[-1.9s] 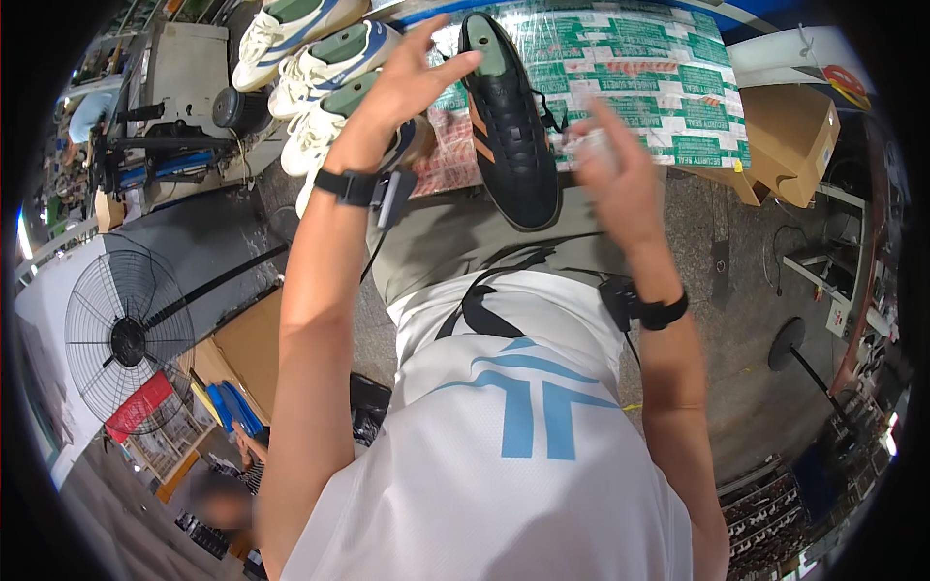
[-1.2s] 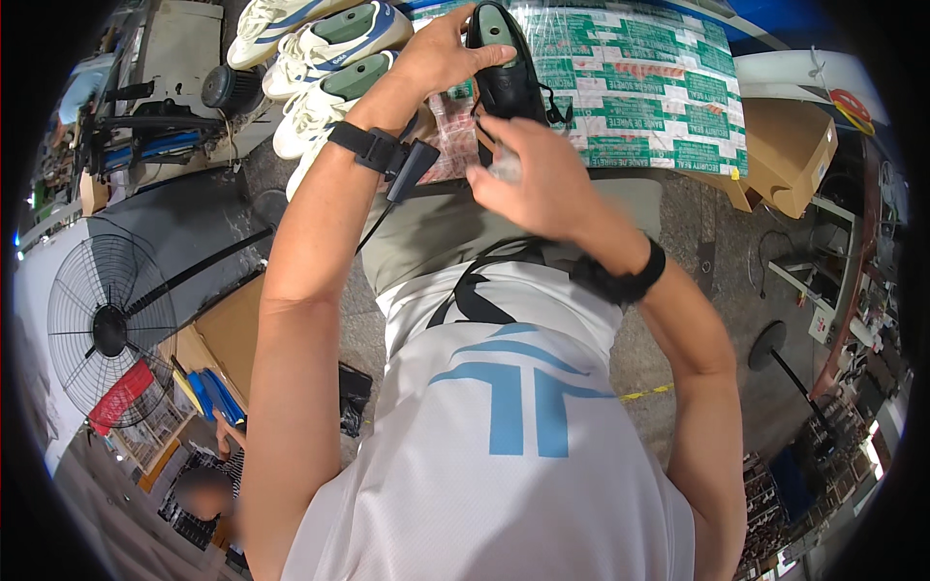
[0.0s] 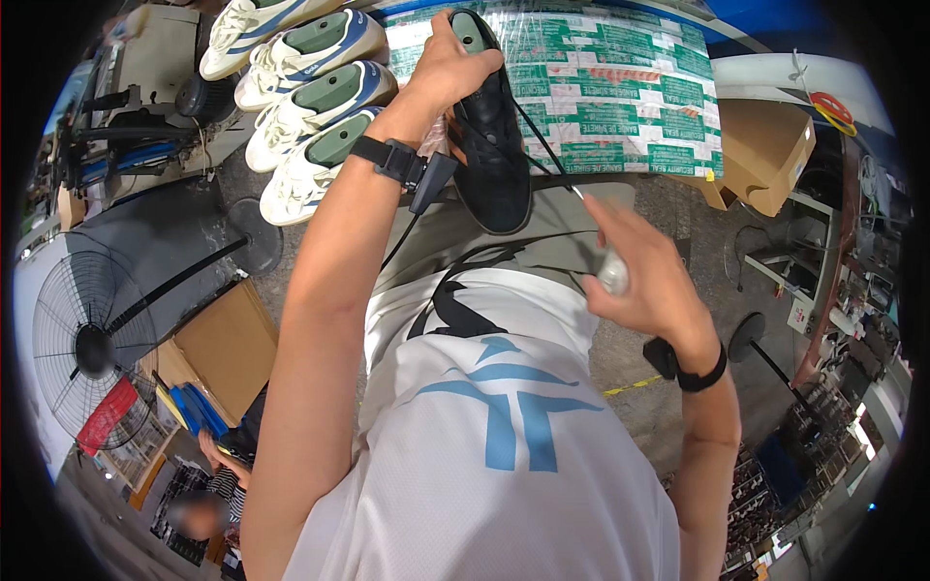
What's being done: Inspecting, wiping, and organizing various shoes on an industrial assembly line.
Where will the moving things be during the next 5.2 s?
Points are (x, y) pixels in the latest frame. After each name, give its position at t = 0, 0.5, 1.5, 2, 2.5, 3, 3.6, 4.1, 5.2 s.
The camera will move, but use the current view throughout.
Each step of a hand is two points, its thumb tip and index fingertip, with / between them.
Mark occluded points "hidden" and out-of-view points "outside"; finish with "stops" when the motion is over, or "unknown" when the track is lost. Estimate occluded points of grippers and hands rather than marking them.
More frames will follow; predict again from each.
black sneaker with orange stripes: (488, 128) (485, 124) (490, 115) (488, 124) (477, 125) (458, 128) outside outside outside
black sneaker with orange stripes: hidden hidden hidden hidden outside outside outside outside (466, 110)
metal lace hook with white handle: (612, 267) (519, 199) (485, 217) (525, 207) (547, 155) (510, 165) (554, 114) (551, 122) (571, 102)
left hand: (495, 57)/(445, 19) (506, 58)/(451, 14) (504, 56)/(455, 15) (503, 60)/(455, 16) (479, 58)/(450, 21) (444, 89)/(432, 87) unknown
right hand: (577, 276)/(582, 192) (499, 208)/(498, 128) (462, 239)/(469, 160) (508, 213)/(507, 133) (535, 159)/(543, 122) (501, 169)/(498, 150) (541, 114)/(554, 89) (539, 119)/(549, 95) (547, 102)/(559, 89)

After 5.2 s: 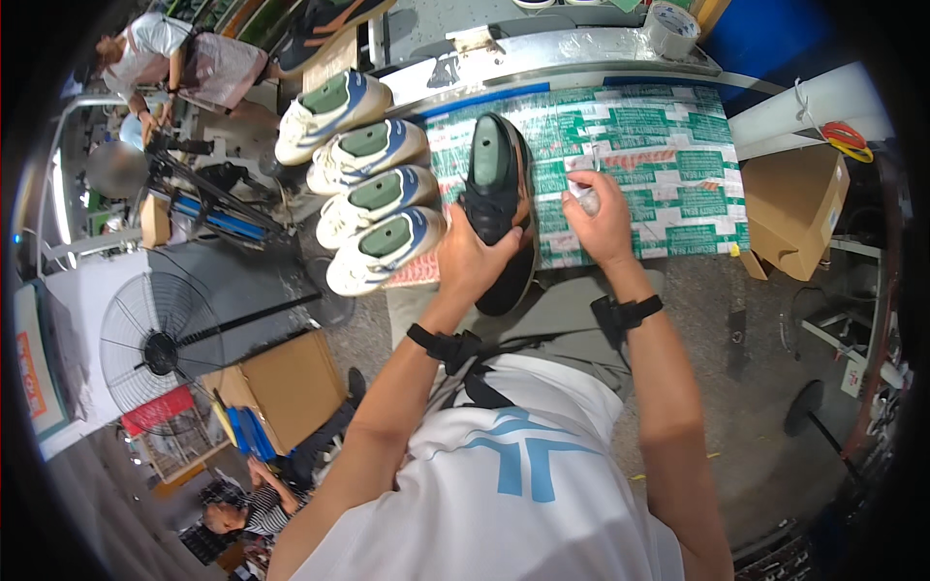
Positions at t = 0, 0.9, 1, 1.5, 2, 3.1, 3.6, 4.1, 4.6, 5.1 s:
black sneaker with orange stripes: (498, 206) (497, 219) (491, 215) (496, 220) (494, 227) (495, 205) (506, 214) (500, 222) stops
metal lace hook with white handle: (586, 195) (518, 242) (503, 302) (526, 266) (581, 284) (487, 281) (443, 330) (531, 270) (546, 311) (531, 299)
left hand: (514, 237)/(466, 200) (472, 223)/(475, 200) (474, 223)/(481, 203) (486, 221)/(486, 209) (391, 109)/(393, 82) (505, 187)/(483, 134) (494, 198)/(475, 155) (523, 173)/(483, 141) (526, 179)/(485, 135) (524, 190)/(482, 136)
right hand: (564, 198)/(575, 183) (488, 248)/(498, 239) (481, 331)/(484, 321) (507, 284)/(517, 272) (574, 266)/(569, 228) (457, 292)/(483, 239) (422, 341)/(424, 285) (508, 277)/(525, 216) (523, 318)/(537, 255) (510, 302)/(524, 235)

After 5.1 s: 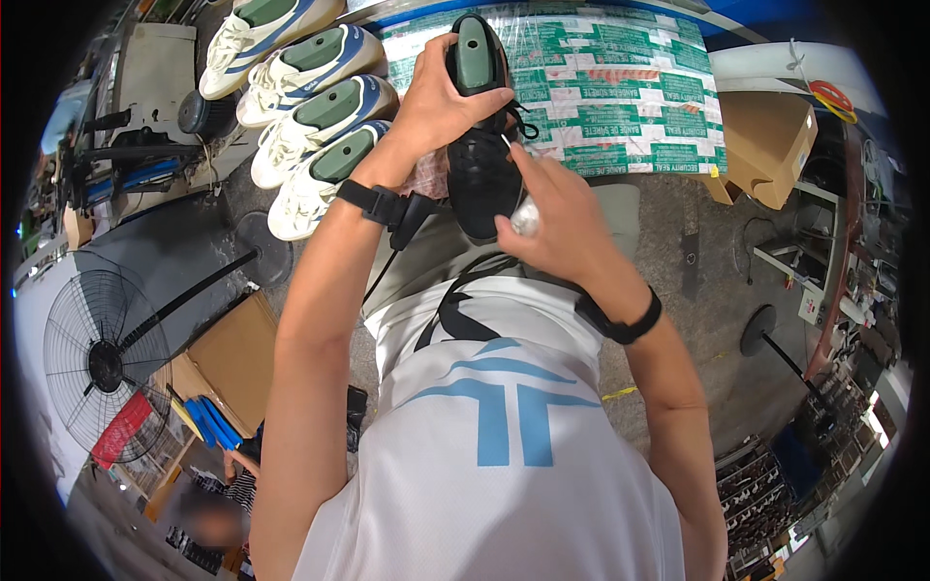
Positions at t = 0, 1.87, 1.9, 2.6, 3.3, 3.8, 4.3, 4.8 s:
black sneaker with orange stripes: (481, 134) (454, 108) (447, 90) outside outside stops
black sneaker with white sole: hidden outside outside outside outside (455, 107) (468, 115) (469, 109)
metal lace hook with white handle: (526, 215) (577, 122) (577, 124) (570, 140) (566, 138) (565, 122) (558, 150) (555, 163)
left hand: (504, 98)/(452, 41) (448, 80)/(435, 61) (435, 66)/(429, 52) outside outside (481, 134)/(421, 98) (448, 84)/(450, 65) (483, 137)/(481, 118)
right hand: (501, 220)/(516, 143) (559, 123)/(590, 78) (559, 124)/(590, 79) (554, 142)/(587, 89) (548, 139)/(582, 88) (546, 125)/(582, 74) (531, 154)/(565, 104) (532, 160)/(546, 118)

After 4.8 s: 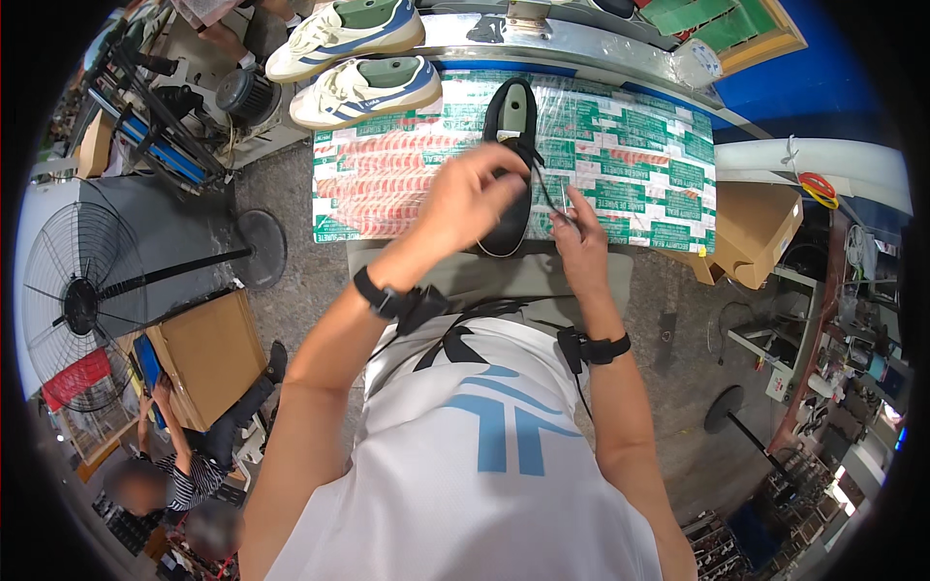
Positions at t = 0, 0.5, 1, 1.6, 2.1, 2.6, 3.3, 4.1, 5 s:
metal lace hook with white handle: (568, 225) (558, 226) (531, 213) (604, 175) (539, 216) (510, 206) (429, 245) (535, 272) (535, 274)
left hand: (518, 189)/(519, 173) (494, 133)/(492, 123) (502, 161)/(502, 150) (502, 130)/(503, 107) (526, 111)/(524, 61) (520, 128)/(511, 76) (513, 124)/(502, 75) (527, 120)/(505, 80) (526, 120)/(507, 81)
right hand: (550, 219)/(568, 185) (546, 229)/(546, 202) (514, 209)/(508, 192) (632, 155)/(614, 136) (520, 215)/(554, 158) (487, 212)/(511, 166) (414, 265)/(418, 213) (510, 277)/(538, 213) (511, 279)/(540, 209)

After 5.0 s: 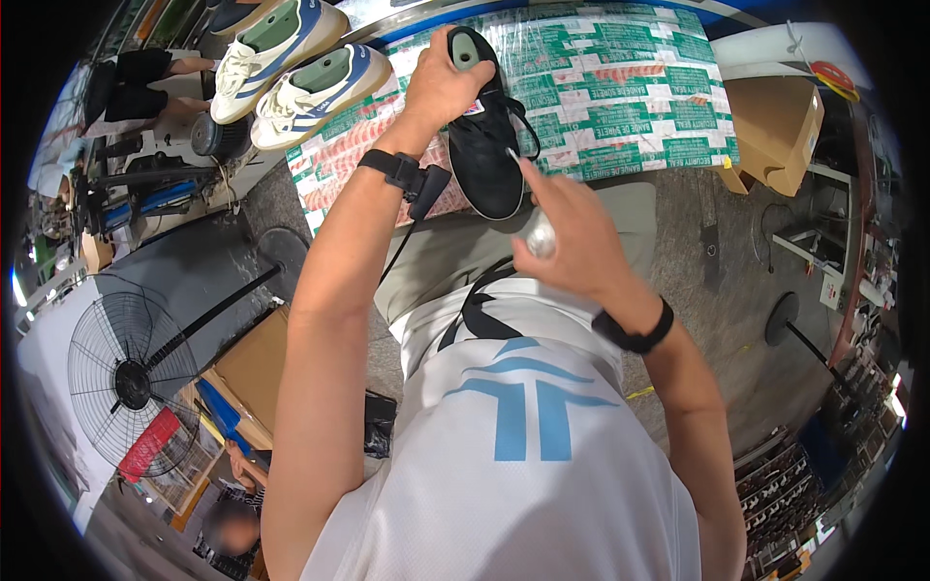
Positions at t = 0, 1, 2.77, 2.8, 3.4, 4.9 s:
black sneaker with white sole: (482, 128) (482, 117) outside (224, 54) stops
black sneaker with white sole: hidden outside outside outside outside (498, 144)
metal lace hook with white handle: (541, 234) (577, 163) (564, 164) (563, 163) (553, 171) (549, 181)
left hand: (490, 66)/(457, 32) (521, 119)/(445, 76) outside outside outside (405, 23)/(460, 39)
right hand: (516, 244)/(526, 162) (552, 171)/(569, 127) (548, 161)/(564, 114) (547, 161)/(561, 116) (539, 169)/(551, 148) (521, 195)/(542, 136)

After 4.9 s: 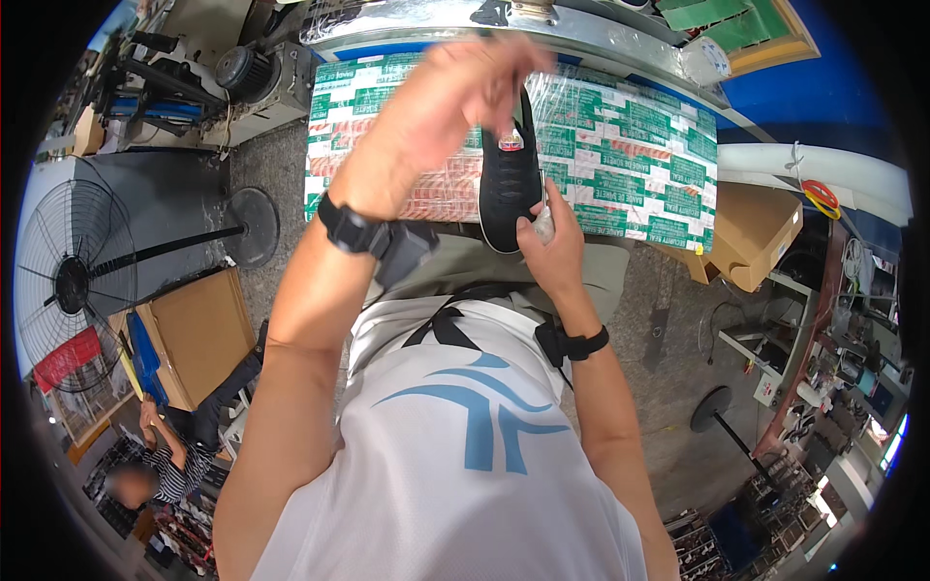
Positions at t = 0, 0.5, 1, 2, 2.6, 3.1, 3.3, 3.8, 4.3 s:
metal lace hook with white handle: (543, 221) (524, 226) (530, 144) (515, 218) (509, 263) (582, 254) (542, 210) (594, 291) (523, 235)
left hand: (508, 39)/(538, 72) (488, 100)/(486, 80) (507, 129)/(502, 130) (531, 110)/(511, 73) (527, 110)/(510, 71) (523, 108)/(491, 64) stops
right hand: (516, 225)/(549, 180) (505, 229)/(517, 161) (511, 141)/(522, 123) (502, 222)/(512, 153) (484, 279)/(481, 221) (556, 255)/(573, 198) (514, 220)/(534, 159) (570, 299)/(582, 228) (504, 241)/(512, 174)

